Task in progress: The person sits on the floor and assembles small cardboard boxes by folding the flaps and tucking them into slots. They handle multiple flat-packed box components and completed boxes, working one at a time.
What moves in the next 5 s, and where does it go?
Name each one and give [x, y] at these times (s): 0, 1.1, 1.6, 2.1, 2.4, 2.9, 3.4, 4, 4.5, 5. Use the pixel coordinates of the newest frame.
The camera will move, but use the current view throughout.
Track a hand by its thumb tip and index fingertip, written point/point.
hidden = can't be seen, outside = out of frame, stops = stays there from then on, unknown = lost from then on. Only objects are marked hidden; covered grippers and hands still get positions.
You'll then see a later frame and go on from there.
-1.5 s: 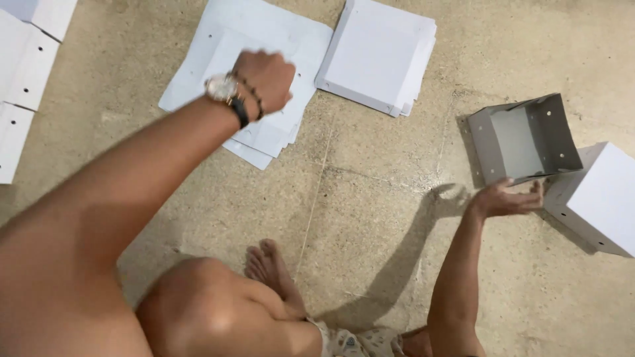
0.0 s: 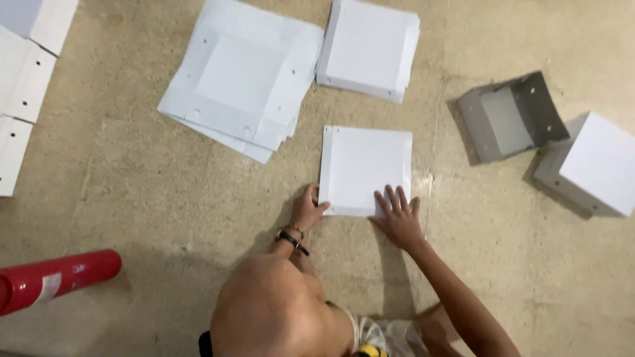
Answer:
flat white cardboard lid sheet: [366, 172] [367, 173] [364, 172] [364, 176] [362, 190] [360, 192] [365, 195] [361, 192] [367, 178] [368, 177]
left hand: [328, 203]/[318, 188] [350, 204]/[343, 174] [349, 200]/[341, 171] [351, 203]/[343, 174] [367, 194]/[368, 170] [360, 188]/[327, 149] [355, 177]/[331, 151] [376, 246]/[385, 219] [360, 216]/[360, 183] [360, 212]/[357, 182]
right hand: [371, 219]/[375, 193] [356, 182]/[380, 160] [387, 144]/[409, 133] [368, 157]/[382, 141] [373, 166]/[385, 150] [361, 169]/[362, 149] [344, 226]/[344, 197] [382, 208]/[397, 185] [358, 202]/[365, 174] [394, 188]/[408, 170]

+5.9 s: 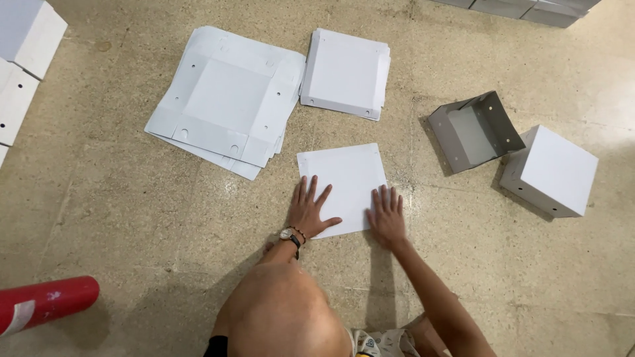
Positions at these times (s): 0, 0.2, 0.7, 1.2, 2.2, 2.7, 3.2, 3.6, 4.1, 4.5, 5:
flat white cardboard lid sheet: [344, 190] [345, 190] [347, 190] [348, 194] [356, 200] [356, 201] [356, 201] [356, 201] [355, 194] stops
left hand: [343, 222]/[330, 186] [343, 220]/[330, 187] [335, 210]/[331, 185] [349, 224]/[335, 199] [354, 231]/[341, 196] [354, 232]/[341, 197] [357, 231]/[342, 198] [357, 226]/[342, 196] [361, 190]/[342, 153] [358, 183]/[331, 144] [356, 189]/[355, 154]
right hand: [366, 210]/[373, 189] [351, 205]/[357, 185] [331, 203]/[336, 180] [374, 199]/[384, 183] [371, 183]/[388, 171] [361, 204]/[378, 188] [365, 172]/[382, 159] [382, 203]/[395, 189] [374, 188]/[384, 172] [352, 170]/[380, 152] [345, 172]/[352, 151]

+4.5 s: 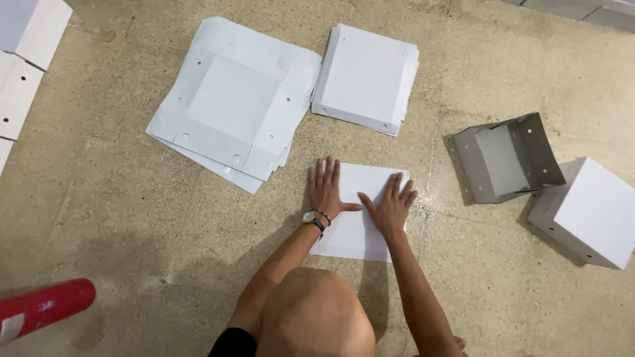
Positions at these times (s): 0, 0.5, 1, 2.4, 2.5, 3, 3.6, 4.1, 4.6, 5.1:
flat white cardboard lid sheet: [361, 211] [359, 213] [358, 208] [361, 208] [358, 207] [357, 203] [357, 204] [358, 201] [357, 198] [356, 195]
left hand: [363, 208]/[339, 162] [362, 211]/[364, 173] [356, 202]/[349, 180] [344, 232]/[329, 202] [348, 244]/[338, 214] [351, 244]/[349, 219] [346, 243]/[331, 214] [346, 239]/[330, 210] stops
right hand: [358, 194]/[392, 175] [351, 195]/[361, 171] [357, 194]/[363, 176] [348, 226]/[384, 209] [348, 227]/[364, 208] [347, 245]/[353, 222] [351, 245]/[378, 222] [349, 244]/[361, 220] [379, 170]/[400, 157] [358, 226]/[380, 207]

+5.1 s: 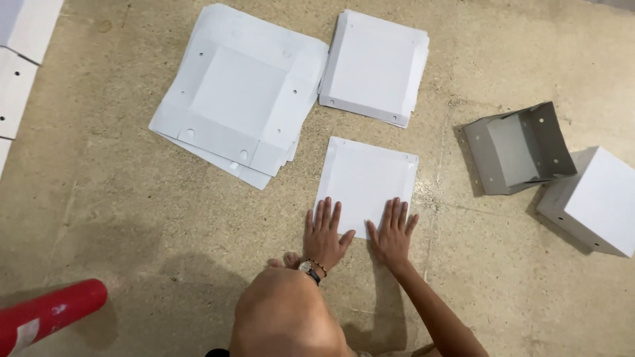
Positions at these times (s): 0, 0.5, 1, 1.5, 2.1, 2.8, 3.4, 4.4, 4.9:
flat white cardboard lid sheet: [365, 189] [369, 194] [367, 196] [361, 197] [359, 197] [371, 218] [373, 213] [375, 212] [376, 205]
left hand: [355, 232]/[340, 203] [355, 235]/[340, 205] [354, 178]/[341, 151] [351, 230]/[334, 199] [349, 231]/[331, 200] [279, 111]/[216, 97] [358, 241]/[342, 211] [341, 167]/[314, 141] [362, 215]/[359, 188]
right hand: [367, 220]/[389, 201] [373, 193]/[394, 176] [370, 195]/[391, 177] [339, 174]/[353, 153] [375, 192]/[393, 176] [362, 251]/[378, 225] [360, 243]/[374, 220] stops

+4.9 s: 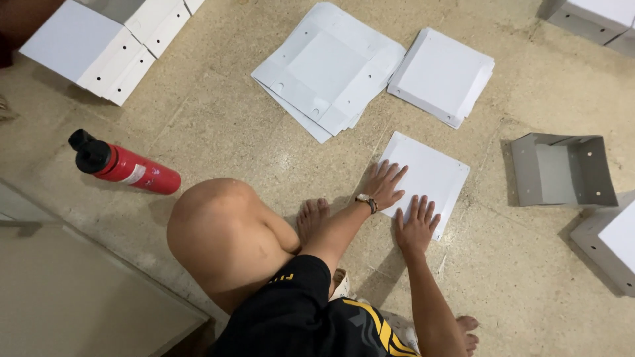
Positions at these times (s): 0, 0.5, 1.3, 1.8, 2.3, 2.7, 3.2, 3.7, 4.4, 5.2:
flat white cardboard lid sheet: [419, 183] [419, 178] [417, 189] [422, 183] [429, 203] [431, 205] [431, 204] [433, 204] [430, 212] [430, 210]
left hand: [403, 191]/[407, 166] [401, 184]/[398, 160] [403, 189]/[400, 164] [409, 187]/[400, 166] [416, 196]/[421, 176] [421, 205]/[428, 184] [424, 205]/[427, 185] [416, 203]/[422, 187] stops
right hand: [397, 210]/[415, 197] [412, 203]/[434, 196] [428, 186]/[449, 178] [416, 214]/[444, 201] [445, 224]/[466, 209] [430, 203]/[445, 193] [441, 204]/[456, 196] [439, 189]/[467, 183] [581, 96]/[614, 3] [446, 222]/[468, 216]

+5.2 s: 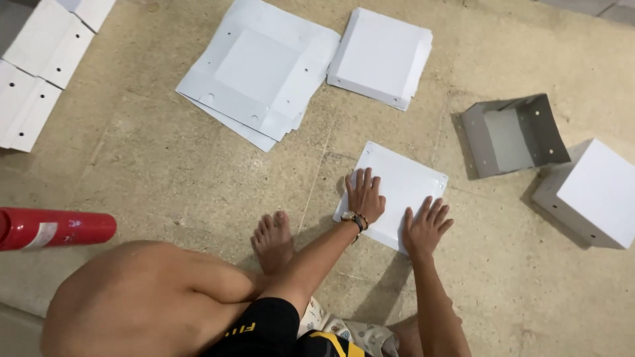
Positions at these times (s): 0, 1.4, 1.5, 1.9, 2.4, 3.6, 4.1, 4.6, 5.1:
left hand: [379, 194]/[378, 179] [380, 173]/[380, 153] [379, 173]/[379, 152] [394, 218]/[395, 193] [376, 196]/[373, 171] [378, 190]/[372, 172] [389, 183]/[389, 141] [391, 183]/[387, 146] [390, 184]/[378, 148]
right hand: [408, 207]/[430, 196] [378, 199]/[394, 183] [372, 206]/[385, 187] [407, 205]/[429, 196] [387, 202]/[399, 185] [388, 170]/[399, 155] [403, 170]/[423, 161] [401, 173]/[433, 168] [389, 201]/[403, 187]

